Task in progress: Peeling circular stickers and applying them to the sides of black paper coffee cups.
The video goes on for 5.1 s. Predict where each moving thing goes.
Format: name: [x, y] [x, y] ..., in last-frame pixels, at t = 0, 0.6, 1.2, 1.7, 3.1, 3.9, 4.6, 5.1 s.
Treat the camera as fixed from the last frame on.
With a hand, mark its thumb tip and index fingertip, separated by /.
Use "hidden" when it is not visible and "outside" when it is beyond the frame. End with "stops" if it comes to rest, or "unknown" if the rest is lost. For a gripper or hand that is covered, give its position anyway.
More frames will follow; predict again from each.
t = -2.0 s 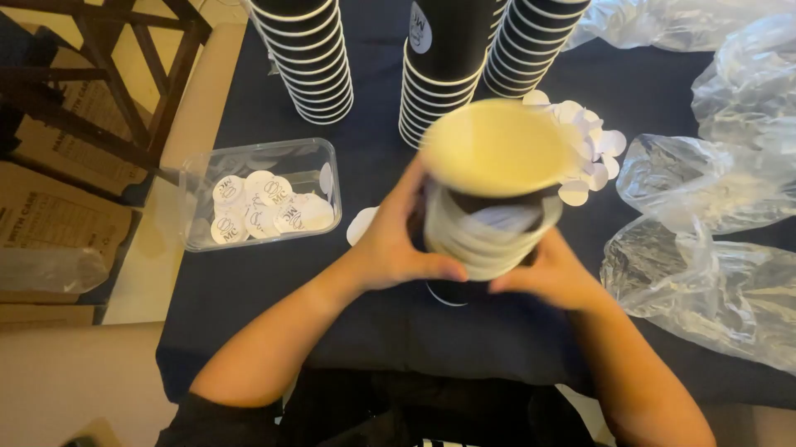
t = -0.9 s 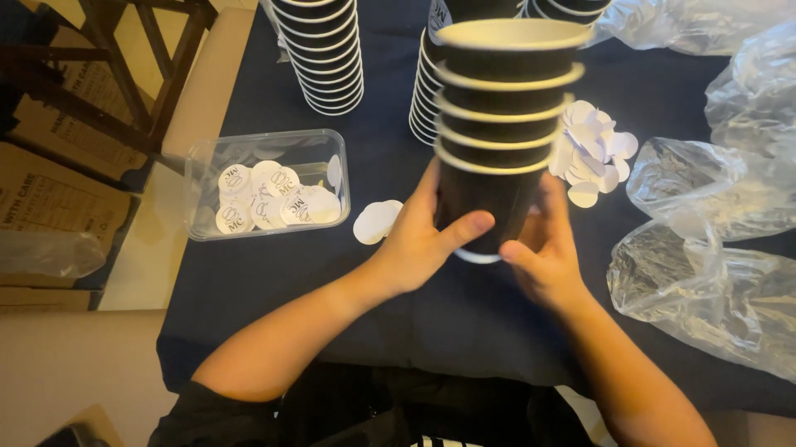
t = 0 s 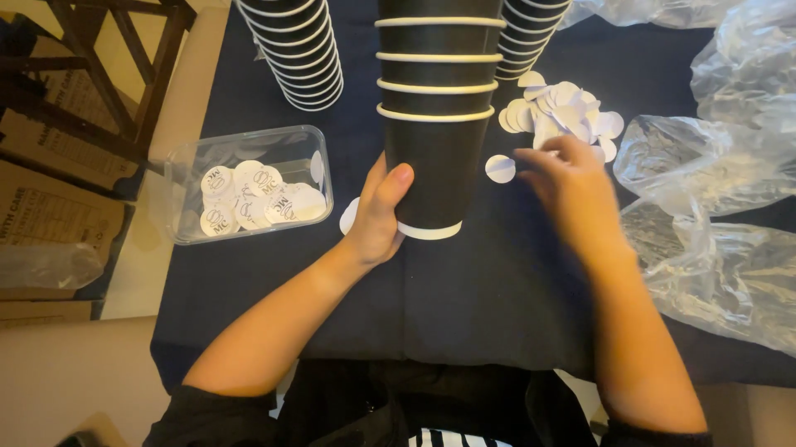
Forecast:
short stack of black paper cups: [435, 112] [448, 112] [469, 123] [493, 148] [483, 140] [483, 139] [470, 143] [464, 142]
single black paper cup: [433, 171] [451, 176] [462, 185] [474, 213] [478, 200] [478, 203] [469, 207] [464, 206]
round white logo sticker: [500, 168] [542, 191] [530, 202] [535, 189] [519, 214] [512, 208] [497, 217] [487, 210]
left hand: [413, 165]/[432, 127] [451, 175]/[442, 119] [448, 181]/[455, 135] [453, 206]/[477, 165] [459, 201]/[471, 155] [460, 203]/[471, 154] [478, 226]/[475, 162] [482, 231]/[475, 156]
right hand: [527, 173]/[520, 159] [543, 202]/[535, 181] [540, 193]/[528, 188] [537, 182]/[545, 178] [534, 203]/[535, 191] [527, 202]/[537, 196] [548, 210]/[515, 202] [506, 196]/[515, 199]

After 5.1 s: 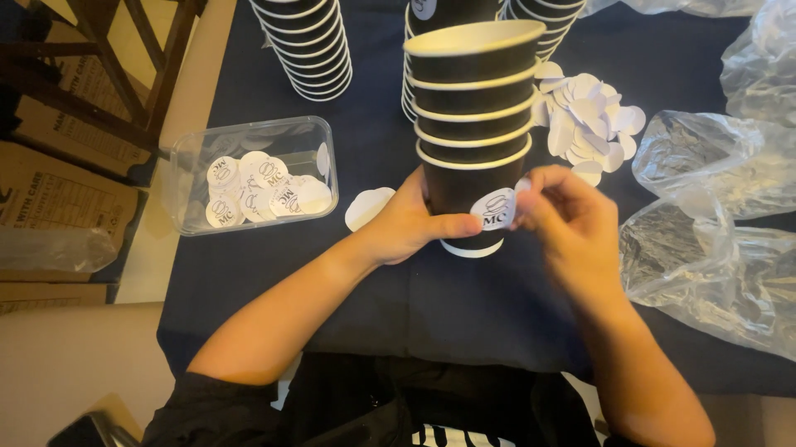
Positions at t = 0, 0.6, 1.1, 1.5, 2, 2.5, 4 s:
short stack of black paper cups: [473, 137] [444, 122] [441, 120] [511, 181] [633, 151] [639, 153] [454, 175]
single black paper cup: [471, 204] [457, 187] [446, 189] [486, 245] [494, 253] [459, 165] [428, 103]
round white logo sticker: [495, 209] [478, 188] [467, 190] [488, 231] [515, 282] [489, 188] hidden
left hand: [489, 230]/[485, 151] [477, 205]/[468, 133] [457, 201]/[455, 136] [503, 270]/[482, 157] [501, 295]/[514, 210] [484, 201]/[439, 109] [452, 207]/[406, 109]
right hand: [516, 194]/[525, 197] [512, 201]/[491, 168] [609, 146]/[621, 110] [473, 243]/[524, 147] [704, 193]/[593, 118] [646, 144]/[579, 124] [517, 254]/[442, 227]

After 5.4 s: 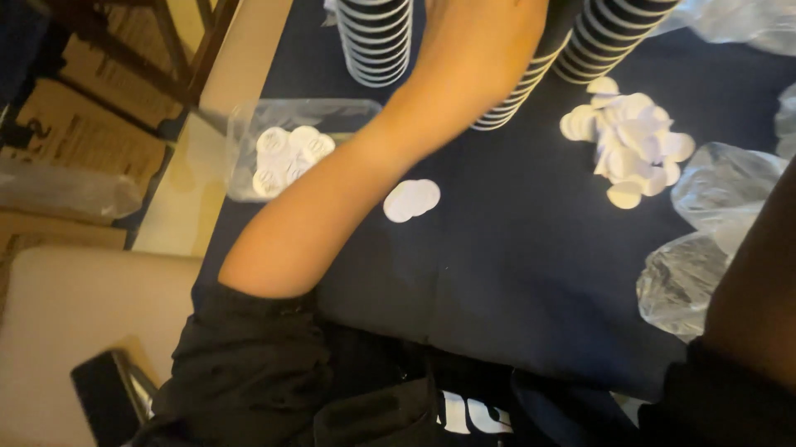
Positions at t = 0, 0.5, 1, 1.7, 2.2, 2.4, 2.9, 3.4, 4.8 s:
tall stack of black paper cups: [374, 40] [374, 40] outside [585, 119] [661, 95] [674, 86] stops
round white logo sticker: hidden hidden hidden hidden hidden hidden [493, 199] [499, 210] [536, 198]

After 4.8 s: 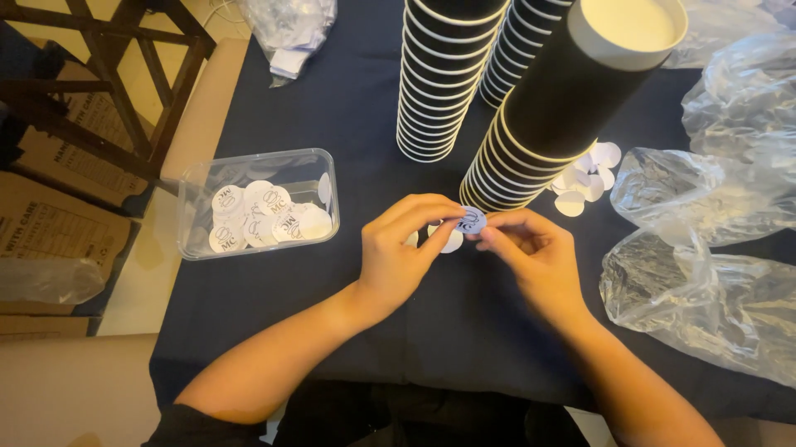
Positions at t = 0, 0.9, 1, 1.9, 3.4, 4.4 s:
left hand: [459, 219]/[461, 212] [478, 234]/[488, 222] [473, 232]/[485, 222] [471, 235]/[478, 228] [467, 237]/[479, 227] [471, 234]/[471, 229]
right hand: [483, 227]/[484, 220] [478, 232]/[483, 226] [477, 233]/[482, 226] [476, 237]/[479, 230] [478, 236]/[481, 233] [490, 235]/[494, 236]

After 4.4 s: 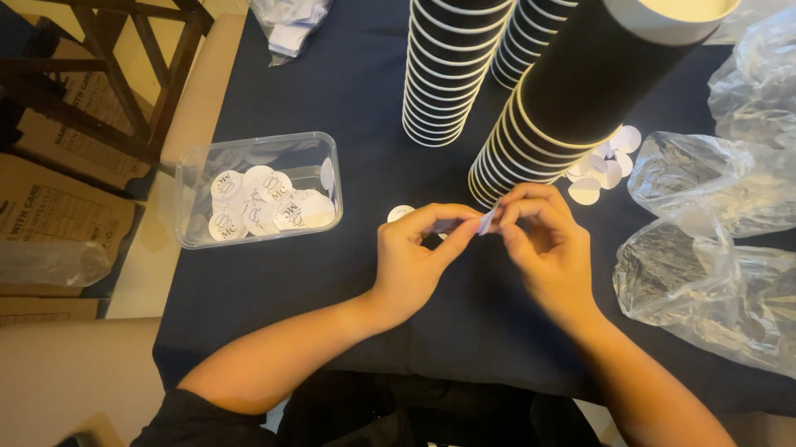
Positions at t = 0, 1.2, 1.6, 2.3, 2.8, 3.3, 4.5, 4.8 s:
round white logo sticker: [488, 220] [499, 219] [484, 234] [506, 247] [449, 185] [438, 187] stops
round white logo sticker: [449, 213] [449, 213] [449, 213] [449, 213] [449, 213] [442, 222] [480, 203] [478, 205]
left hand: [480, 223]/[480, 218] [480, 217]/[491, 205] [475, 226]/[482, 226] [485, 237]/[488, 239] [432, 197]/[416, 156] [422, 188]/[412, 167] [483, 223]/[479, 210] [480, 225]/[480, 216]
right hand: [500, 224]/[504, 225] [504, 217]/[518, 197] [496, 232]/[500, 229] [495, 235]/[498, 235] [504, 210]/[485, 199] [468, 232]/[458, 225] [506, 213]/[499, 199] [494, 224]/[489, 217]

